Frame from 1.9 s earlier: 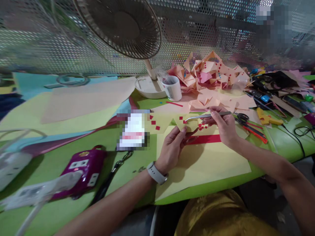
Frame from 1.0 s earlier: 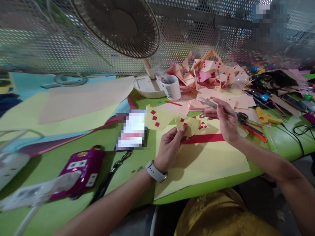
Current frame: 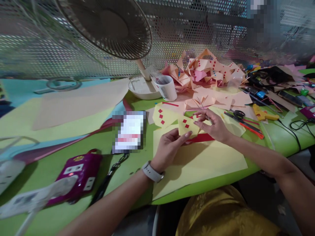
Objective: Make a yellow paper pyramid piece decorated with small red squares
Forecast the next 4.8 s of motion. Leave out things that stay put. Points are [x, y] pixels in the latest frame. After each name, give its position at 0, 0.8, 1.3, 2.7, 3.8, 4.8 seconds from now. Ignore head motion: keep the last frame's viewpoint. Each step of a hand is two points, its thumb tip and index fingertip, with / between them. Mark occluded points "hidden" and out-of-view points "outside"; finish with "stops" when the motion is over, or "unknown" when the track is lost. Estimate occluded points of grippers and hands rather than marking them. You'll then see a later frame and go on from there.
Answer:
yellow paper cutout with red squares: [176, 119] [170, 116] [171, 117] [169, 114] stops
yellow hot glue gun: [262, 114] [262, 114] hidden [205, 127] stops
small red paper square: [187, 126] [181, 121] stops
left hand: [191, 134]/[190, 132] [187, 128]/[184, 129] [188, 129]/[185, 129] [183, 126]/[184, 132] stops
right hand: [194, 123]/[193, 117] [224, 126]/[212, 122] unknown

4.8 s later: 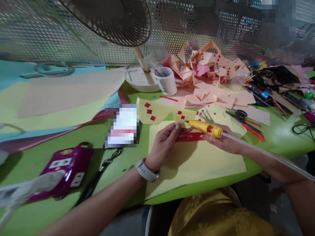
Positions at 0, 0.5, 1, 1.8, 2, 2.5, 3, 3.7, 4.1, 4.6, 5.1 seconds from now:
yellow paper cutout with red squares: [169, 110] [169, 110] [169, 111] [165, 110] [160, 110] stops
metal tweezers: [208, 117] [208, 117] [208, 117] [208, 117] [208, 117] [219, 120] [226, 111] [219, 105] [211, 108] stops
yellow hot glue gun: [206, 128] [214, 128] [287, 96] [261, 111] [264, 113] stops
small red paper square: [183, 117] [182, 117] [182, 117] [178, 114] [174, 113] stops
left hand: [182, 124]/[183, 131] [182, 124]/[183, 130] [183, 123]/[183, 129] [182, 121]/[179, 125] [178, 121]/[177, 124] [174, 120]/[175, 125] stops
right hand: [203, 138]/[210, 137] [207, 139]/[211, 135] [264, 105]/[266, 101] [263, 113]/[263, 111] [224, 132]/[230, 131] [223, 126]/[217, 126] [228, 101]/[226, 102] [218, 97]/[217, 103] [208, 102]/[208, 107] [207, 102]/[206, 108] [206, 101]/[205, 106]

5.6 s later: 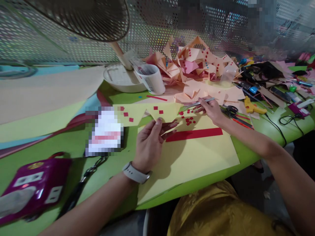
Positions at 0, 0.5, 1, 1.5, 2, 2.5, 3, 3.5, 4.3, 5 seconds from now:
yellow paper cutout with red squares: [146, 109] [147, 109] [147, 109] [147, 108] [147, 109] [147, 109] [147, 109] [147, 109] [147, 109] [152, 111]
metal tweezers: [198, 104] [198, 104] [197, 104] [197, 105] [197, 105] [198, 106] [198, 106] [198, 106] [204, 102] [197, 107]
left hand: [166, 120]/[165, 123] [166, 120]/[165, 123] [166, 120]/[166, 124] [165, 119]/[166, 123] [166, 119]/[165, 123] [165, 119]/[166, 123] [165, 119]/[166, 123] [166, 119]/[166, 123] [165, 119]/[166, 123] [171, 121]/[172, 126]
right hand: [197, 97]/[197, 102] [197, 97]/[196, 104] [197, 97]/[196, 102] [196, 98]/[195, 103] [196, 98]/[194, 103] [197, 100]/[195, 104] [199, 100]/[196, 105] [198, 101]/[194, 105] [203, 96]/[204, 96] [199, 98]/[199, 98]

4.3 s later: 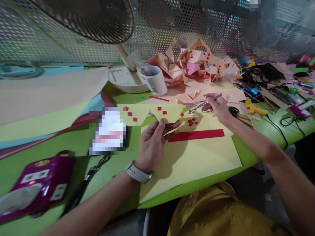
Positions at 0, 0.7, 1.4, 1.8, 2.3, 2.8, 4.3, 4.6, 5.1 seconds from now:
yellow paper cutout with red squares: [150, 109] [154, 112] [156, 112] [157, 112] [120, 105] [133, 106] [148, 109] stops
metal tweezers: [206, 102] [200, 108] [201, 108] [201, 108] [208, 101] [207, 101] [195, 111] stops
yellow hot glue gun: [253, 108] [253, 108] [253, 108] [253, 108] [253, 108] [253, 108] [267, 84] [206, 109] [199, 121]
small red paper square: [164, 112] [169, 115] [171, 116] [171, 116] [138, 103] [150, 107] [164, 110] [165, 110] [167, 112]
left hand: [167, 119]/[168, 123] [173, 122]/[174, 126] [173, 124]/[176, 127] [173, 123]/[175, 127] [147, 110]/[147, 116] [156, 113]/[155, 118] [168, 116]/[170, 120] [168, 119]/[172, 123] [170, 119]/[173, 124]
right hand: [205, 97]/[205, 97] [201, 99]/[200, 99] [202, 100]/[201, 100] [201, 101]/[201, 101] [208, 92]/[207, 95] [204, 96]/[203, 99] [255, 94]/[252, 92] [202, 123]/[200, 119] [194, 133]/[196, 129]

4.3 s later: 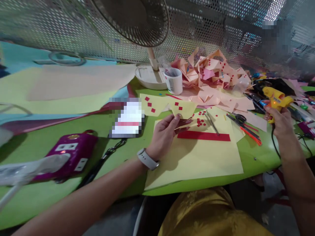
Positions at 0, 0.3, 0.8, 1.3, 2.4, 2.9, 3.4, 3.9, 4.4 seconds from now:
yellow hot glue gun: [277, 98] [218, 112] [209, 123] [208, 123] [208, 124] [212, 120] [273, 106] [259, 119] [260, 120]
right hand: [264, 105]/[261, 104] [213, 125]/[211, 121] [203, 133]/[204, 130] [202, 133]/[201, 130] [202, 133]/[204, 133] [206, 129]/[208, 128] [263, 113]/[269, 110] [258, 125]/[259, 119] [223, 127]/[214, 128]

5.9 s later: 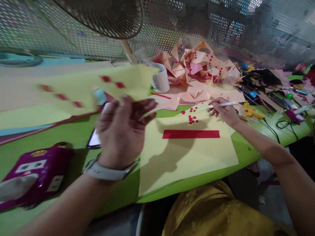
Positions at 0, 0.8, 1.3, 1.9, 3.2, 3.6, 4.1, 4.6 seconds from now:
metal tweezers: [218, 106] [206, 108] [217, 99] [201, 108] [200, 111] [199, 113] [202, 110] [202, 112]
small red paper square: hidden hidden [196, 102] [177, 113] [174, 115] [173, 116] [176, 117] [176, 117]
right hand: [210, 103]/[210, 106] [200, 104]/[202, 107] [213, 94]/[215, 95] [197, 101]/[199, 103] [196, 104]/[197, 105] [196, 106]/[196, 107] [199, 103]/[200, 105] [198, 106]/[198, 107]

